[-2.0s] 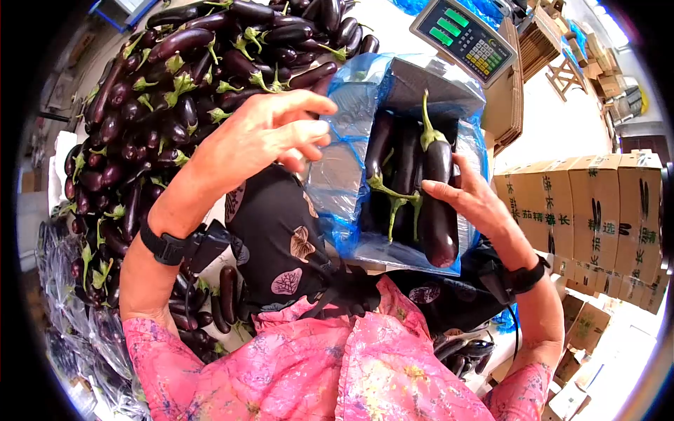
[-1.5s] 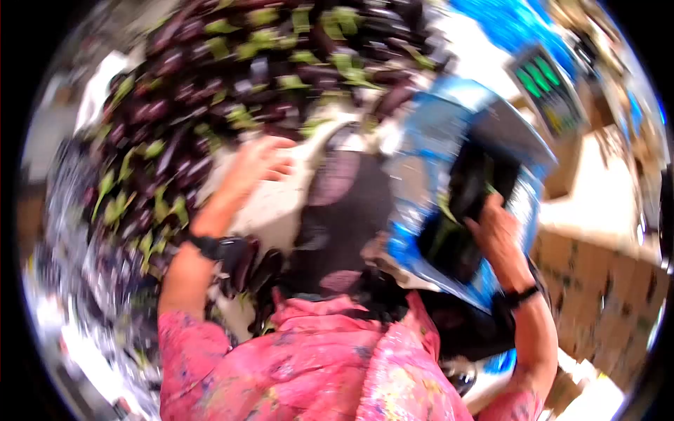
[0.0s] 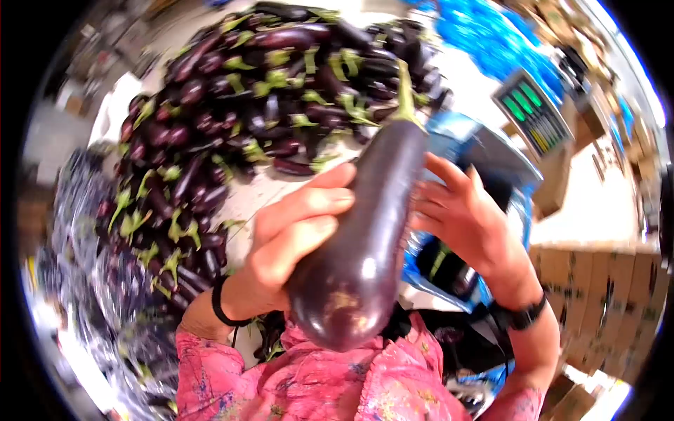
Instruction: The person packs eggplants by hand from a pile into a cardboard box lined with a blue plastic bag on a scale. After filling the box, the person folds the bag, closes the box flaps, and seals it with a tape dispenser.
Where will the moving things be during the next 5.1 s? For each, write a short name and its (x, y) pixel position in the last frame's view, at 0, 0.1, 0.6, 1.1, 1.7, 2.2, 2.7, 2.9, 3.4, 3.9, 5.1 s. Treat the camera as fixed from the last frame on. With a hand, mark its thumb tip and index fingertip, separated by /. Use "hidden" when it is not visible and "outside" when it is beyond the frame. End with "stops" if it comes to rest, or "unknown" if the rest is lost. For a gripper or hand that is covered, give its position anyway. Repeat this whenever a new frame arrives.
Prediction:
large scarred purple eggplant: (360, 232) (457, 239) (473, 246) (468, 251) (330, 204) (240, 334) stops
short plump eggplant: hidden hidden hidden hidden hidden hidden hidden (212, 244) (229, 256) (226, 227) (256, 199)
small dark eggplant: hidden hidden hidden hidden hidden hidden hidden hidden hidden (270, 201) (324, 192)
left hand: (365, 254)/(338, 224) (428, 278)/(457, 251) (486, 242)/(470, 190) (485, 233)/(473, 206) (327, 184)/(345, 159) (243, 325)/(240, 313) (207, 282)/(199, 281) (207, 239)/(203, 246) (224, 261)/(234, 257) (261, 230)/(258, 216) (220, 263)/(202, 259)
right hand: (463, 173)/(416, 163) (484, 166)/(444, 156) (498, 201)/(474, 198) (501, 209)/(475, 212) (479, 223)/(468, 220) (437, 221)/(431, 222) (426, 234)/(427, 234) (430, 238)/(431, 238) (427, 235)/(426, 233) (438, 238)/(439, 235) (456, 238)/(452, 228)

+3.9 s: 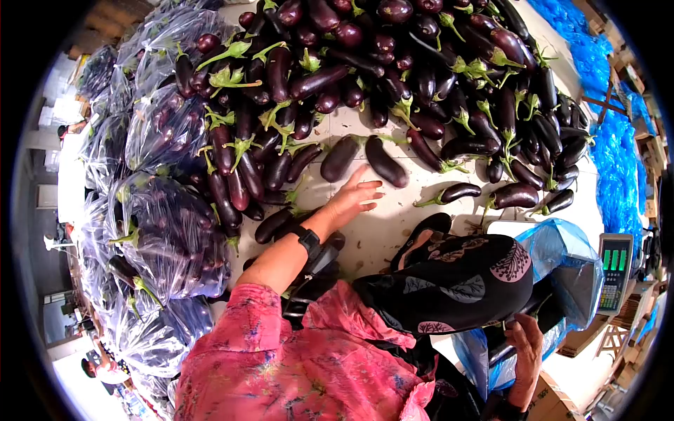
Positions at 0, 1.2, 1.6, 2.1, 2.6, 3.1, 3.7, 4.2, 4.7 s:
short plump eggplant: (339, 159) (392, 159) stops
small dark eggplant: (385, 162) (434, 193) stops
small dark eggplant: (278, 171) (282, 169) (300, 167) (386, 149) (373, 134) stops
slim curved eggplant: (302, 161) (302, 161) (302, 161) (315, 157) (339, 145) stops
small slender eggplant: hidden hidden hidden (277, 196) (377, 174) (381, 192) stops
thick purple eggplant: (222, 147) (222, 147) (222, 147) (222, 147) (222, 147) (231, 144) (336, 165) (579, 335) (504, 327)
left hand: (373, 190)/(372, 171) (287, 178)/(272, 162) (305, 180)/(298, 165) (311, 187)/(300, 173) (371, 174)/(368, 154) (239, 144)/(224, 152) (301, 169)/(323, 164) (594, 347)/(591, 316) (580, 296)/(578, 266)
right hand: (519, 323)/(516, 317) (516, 325)/(515, 312) (516, 325)/(514, 312) (515, 327)/(515, 313) (518, 325)/(520, 312) (518, 318)/(519, 308) (526, 322)/(527, 314) (601, 353)/(602, 313) (524, 312)/(531, 307)

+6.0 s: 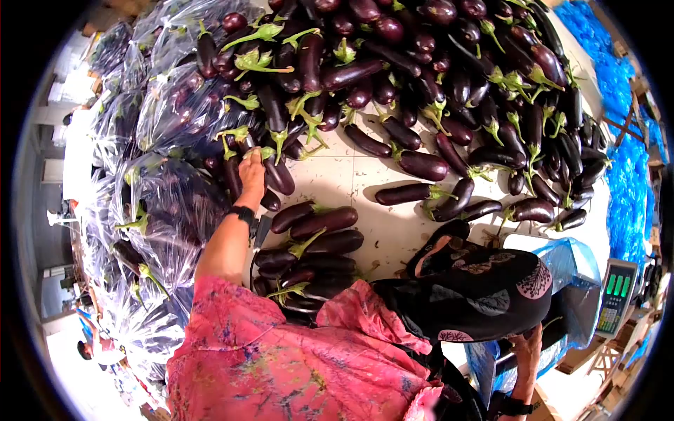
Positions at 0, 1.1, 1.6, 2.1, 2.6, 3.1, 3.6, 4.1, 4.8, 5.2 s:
reddish purple eggplant with curved stem: (253, 174) (593, 362) (583, 356) (569, 348) (548, 339) (532, 321) (552, 338) (562, 368) (531, 356) (518, 350)
left hand: (257, 150)/(258, 146) (660, 252)/(654, 276) (609, 337)/(615, 279) (586, 326)/(613, 256) (589, 318)/(576, 242) (554, 328)/(547, 258) (567, 346)/(581, 272) (588, 354)/(585, 319) (544, 360)/(541, 334) (533, 346)/(535, 325)
right hand: (515, 332)/(534, 314) (539, 392)/(574, 326) (533, 368)/(577, 332) (513, 365)/(562, 334) (530, 358)/(501, 337) (513, 359)/(495, 314) (506, 380)/(527, 321) (545, 398)/(526, 363) (521, 404)/(534, 395) (530, 399)/(542, 387)

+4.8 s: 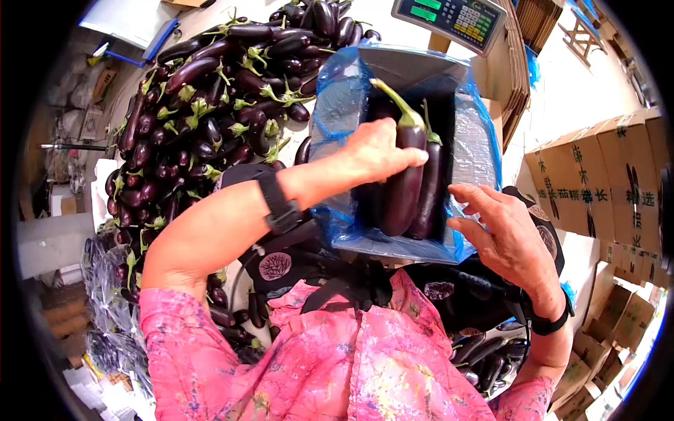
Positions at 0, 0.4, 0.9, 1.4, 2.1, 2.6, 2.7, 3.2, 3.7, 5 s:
thick purple eggplant: hidden hidden (371, 196) (361, 189) (369, 194) (371, 192) (371, 188) (372, 181) stops
left hand: (422, 157)/(391, 152) (411, 165)/(387, 154) (378, 141)/(364, 138) (376, 113)/(365, 116) (377, 190)/(386, 145) (381, 188)/(388, 142) (389, 183)/(392, 137) (366, 137)/(372, 109) (344, 73)/(345, 54) (248, 224)/(252, 222)
right hand: (456, 225)/(459, 193) (470, 200)/(467, 170) (395, 151)/(412, 145) (397, 139)/(407, 138) (399, 164)/(414, 142) (399, 168)/(416, 140) (405, 160)/(422, 134) (472, 97)/(488, 79) (463, 96)/(479, 75) (452, 79)/(451, 63)

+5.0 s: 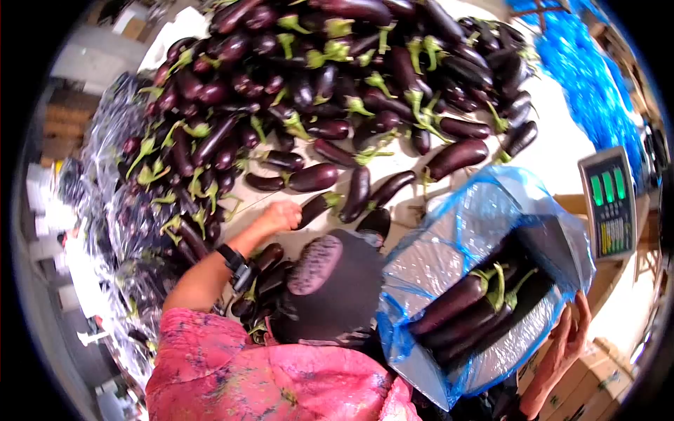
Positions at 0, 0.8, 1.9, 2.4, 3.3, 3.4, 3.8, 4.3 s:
plump dark eggplant with long stem: hidden hidden (297, 79) (615, 281) (530, 271) stops
blue plastic liner bag: (484, 284) (484, 284) (484, 284) (484, 284) (484, 284) (484, 284) (484, 284) (508, 320)
left hand: (298, 215)/(301, 212) (266, 181)/(261, 167) (292, 109)/(329, 87) (582, 310)/(619, 265) (510, 279)/(533, 251) (512, 278)/(535, 253) (513, 278)/(540, 261) (565, 253)/(567, 245)
right hand: (570, 310)/(581, 293) (487, 307)/(493, 290) (505, 327)/(513, 312) (501, 339)/(517, 320) (477, 344)/(504, 314) (477, 342)/(506, 311) (474, 338)/(507, 306) (516, 330)/(535, 314)

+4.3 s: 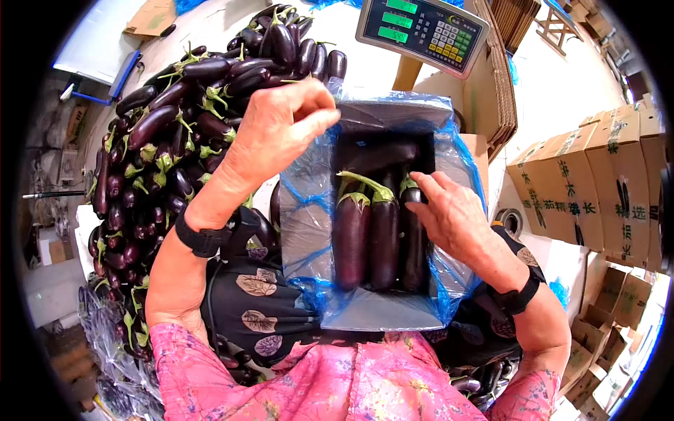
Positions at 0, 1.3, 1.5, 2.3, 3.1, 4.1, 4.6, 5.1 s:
blue plastic liner bag: (381, 210) (381, 216) (382, 211) (379, 209) (375, 201) (385, 236) (403, 230) (397, 235)
left hand: (330, 119)/(328, 111) (323, 136)/(316, 126) (315, 138)/(314, 82) (305, 126)/(309, 116) (303, 143)/(309, 134) (347, 211)/(355, 187) (338, 291)/(338, 290) (316, 329)/(315, 328)
right hand: (414, 207)/(417, 177) (422, 160)/(438, 153) (442, 144)/(462, 105) (453, 134)/(460, 121) (452, 135)/(454, 132) (426, 253)/(436, 234) (467, 298)/(497, 263) (426, 322)/(428, 333)

